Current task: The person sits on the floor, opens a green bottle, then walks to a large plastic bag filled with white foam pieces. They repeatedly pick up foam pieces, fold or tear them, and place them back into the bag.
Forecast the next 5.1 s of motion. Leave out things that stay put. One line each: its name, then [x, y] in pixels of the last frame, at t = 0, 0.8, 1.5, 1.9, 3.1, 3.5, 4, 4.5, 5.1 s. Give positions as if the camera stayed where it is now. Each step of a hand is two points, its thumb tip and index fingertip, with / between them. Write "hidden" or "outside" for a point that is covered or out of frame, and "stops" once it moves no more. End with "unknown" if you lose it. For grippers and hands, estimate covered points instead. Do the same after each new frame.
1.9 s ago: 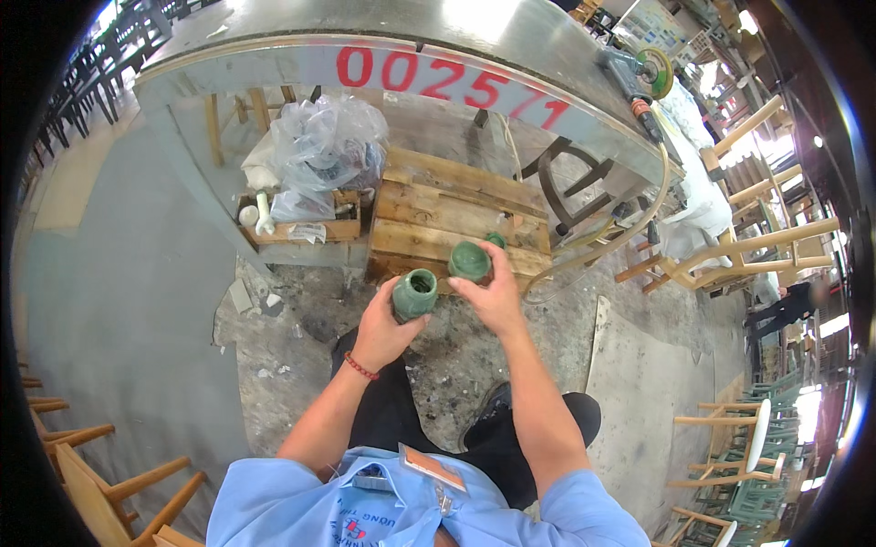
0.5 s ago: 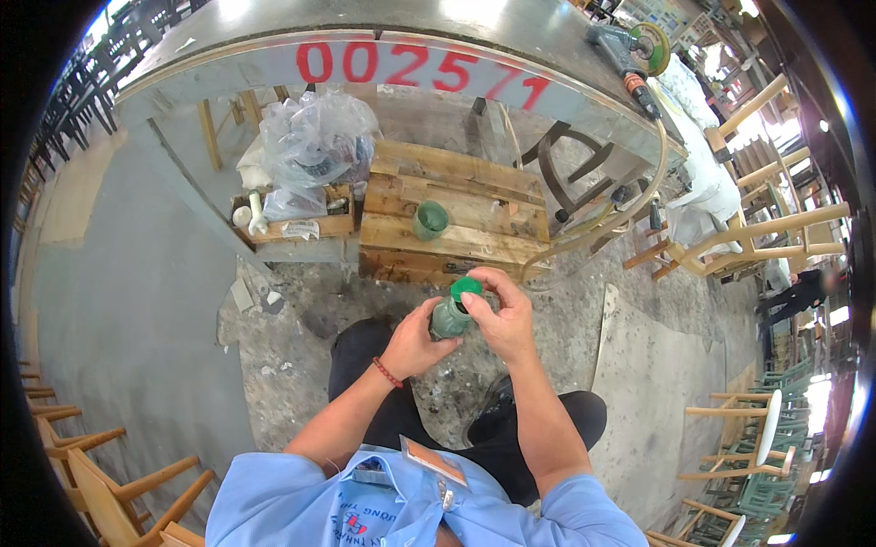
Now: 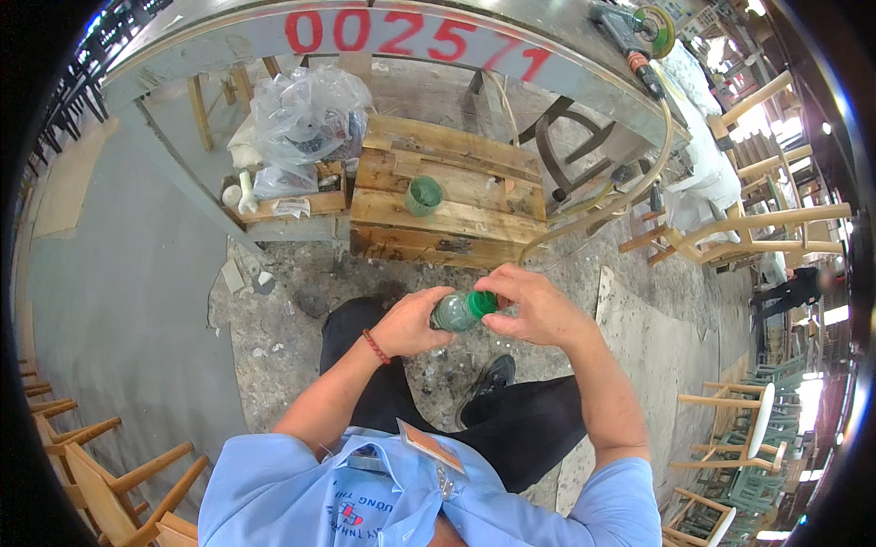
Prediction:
green plastic bottle: [453, 313] [470, 328] [486, 327] [484, 328] [488, 324] [489, 325] [482, 336] [484, 335] [492, 331]
green bottle cap: [482, 304] [506, 321] [528, 318] [524, 323] [524, 317] [521, 319] [523, 332] [518, 332] [524, 326]
left hand: [452, 337]/[455, 297] [467, 357]/[478, 319] [484, 359]/[489, 318] [485, 361]/[488, 320] [485, 349]/[487, 309] [482, 350]/[486, 313] [476, 368]/[492, 340] [476, 367]/[487, 337] [487, 357]/[490, 321]
right hand: [492, 320]/[483, 290] [518, 340]/[503, 309] [529, 338]/[524, 302] [529, 342]/[520, 308] [518, 333]/[527, 310] [519, 335]/[524, 315] [534, 352]/[519, 323] [531, 350]/[518, 319] [523, 346]/[530, 318]

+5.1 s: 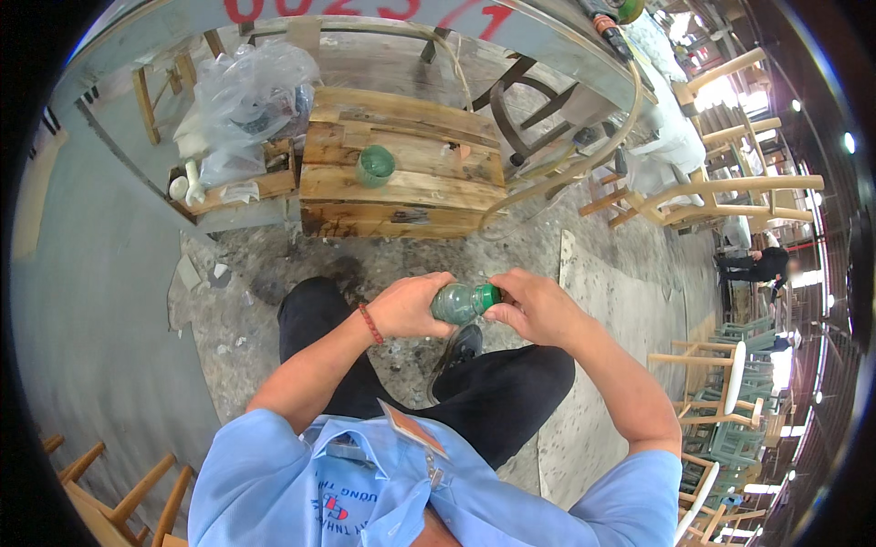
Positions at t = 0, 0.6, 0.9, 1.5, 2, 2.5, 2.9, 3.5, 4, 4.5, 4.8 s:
green plastic bottle: [456, 302] [451, 312] [450, 307] [456, 296] [507, 288] [597, 246] [558, 198] hidden hidden [506, 160] [506, 160]
green bottle cap: [490, 295] [491, 300] [500, 293] [515, 282] [525, 274] [615, 242] [566, 190] hidden hidden [509, 151] [509, 151]
left hand: [454, 330]/[453, 292] [440, 346]/[465, 311] [445, 338]/[459, 301] [458, 315]/[456, 279] [493, 321]/[489, 246] [425, 278]/[421, 260] [448, 7]/outside outside outside outside outside
right hand: [490, 316]/[495, 286] [482, 313]/[495, 292] [472, 295]/[487, 288] [479, 279]/[491, 277] [482, 311]/[496, 277] [577, 253]/[590, 241] [540, 204]/[551, 195] [482, 162]/[488, 142] [478, 182]/[475, 168] [481, 180]/[478, 175] [477, 171]/[473, 169]

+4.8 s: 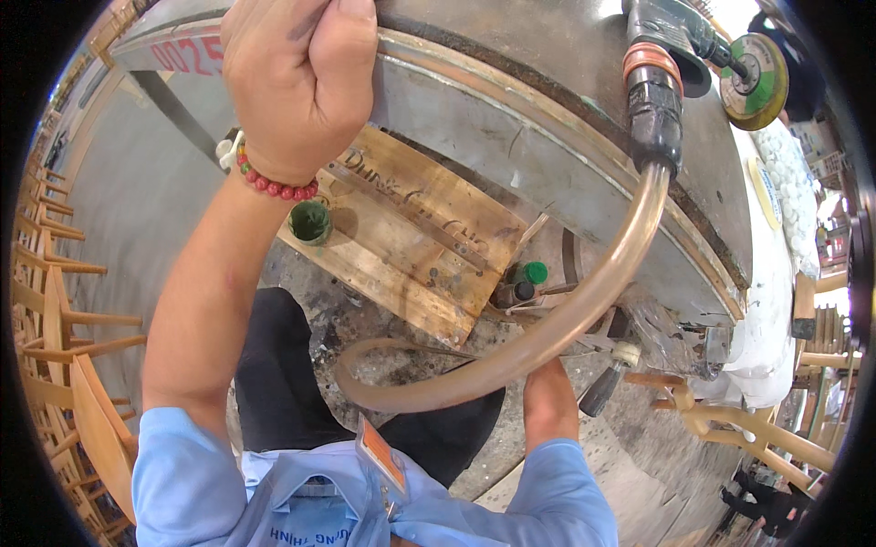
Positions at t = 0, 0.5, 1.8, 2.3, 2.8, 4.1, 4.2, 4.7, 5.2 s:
small green cup: [311, 223] [311, 223] [311, 223] [311, 223] [311, 223] [331, 221] [324, 217] [312, 157] [309, 158]
left hand: outside [369, 11]/outside [378, 89]/[398, 24] unknown
right hand: [519, 275]/[521, 270] [513, 306]/[511, 301] unknown

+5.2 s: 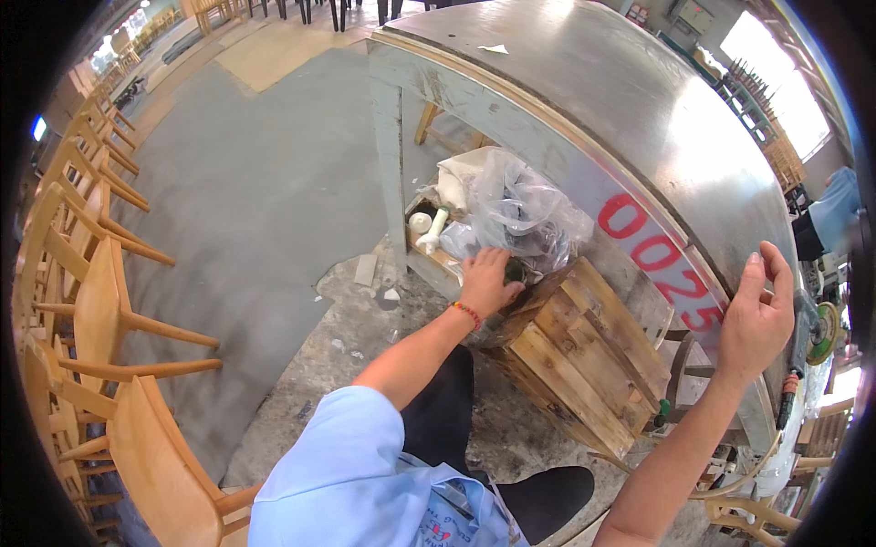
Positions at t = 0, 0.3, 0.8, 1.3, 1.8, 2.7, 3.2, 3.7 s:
left hand: [512, 283]/[502, 251] [428, 235]/[423, 217] [431, 249]/[427, 221] [418, 225]/[419, 219] [420, 221]/[413, 213] [422, 225]/[417, 219] [426, 235]/[423, 220] [455, 259]/[474, 215]

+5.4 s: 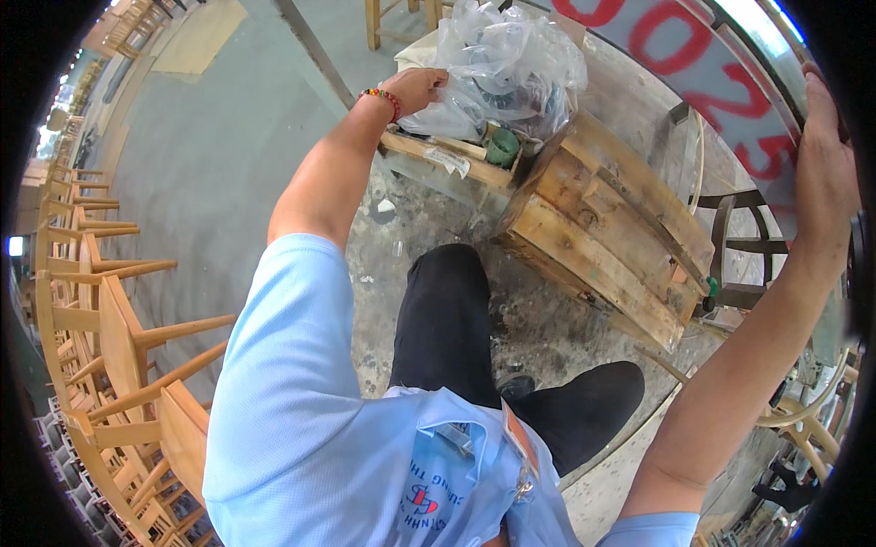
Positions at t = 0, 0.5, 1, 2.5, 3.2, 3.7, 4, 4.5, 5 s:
left hand: [439, 97]/[436, 90] [440, 135]/[443, 126] [460, 149]/[442, 148] [476, 96]/[461, 66] [470, 111]/[455, 84] [475, 111]/[458, 86] [479, 117]/[464, 93] [469, 111]/[454, 91] [458, 118]/[444, 99]

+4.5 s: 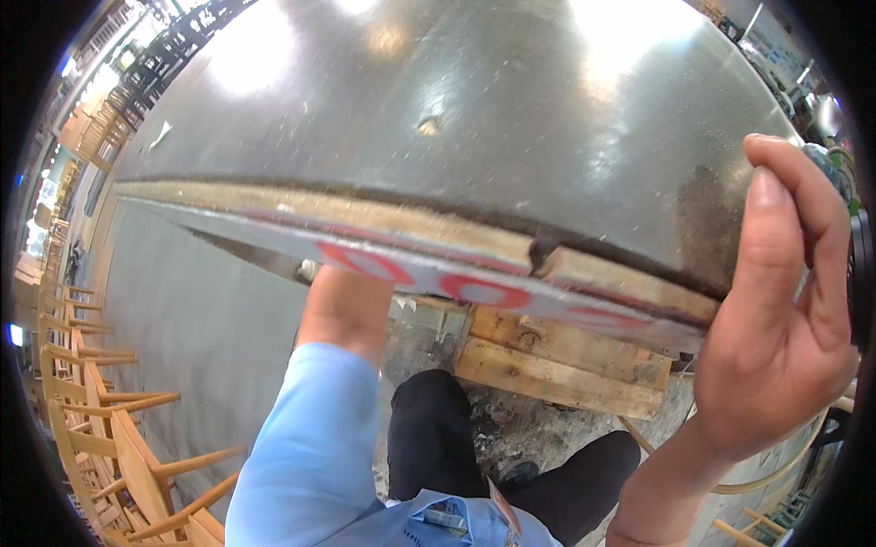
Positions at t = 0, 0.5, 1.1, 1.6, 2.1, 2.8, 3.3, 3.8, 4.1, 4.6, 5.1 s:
left hand: [410, 232]/[392, 212] [400, 243]/[384, 224] [374, 232]/[353, 217] [387, 445]/[426, 374] [503, 8]/outside [450, 60]/[437, 22] [681, 119]/[613, 107] [704, 187]/[670, 144] [673, 263]/[656, 190] [496, 370]/[475, 337] [455, 428]/[446, 396]
right hand: [772, 189]/[755, 146] [784, 198]/[761, 156] [774, 164]/[755, 123] [662, 173]/[691, 113] [490, 482]/[483, 466] [602, 447]/[617, 431] [612, 439]/[627, 423] [615, 438]/[626, 419] [589, 444]/[594, 429] [613, 415]/[620, 401] [602, 454]/[615, 434]

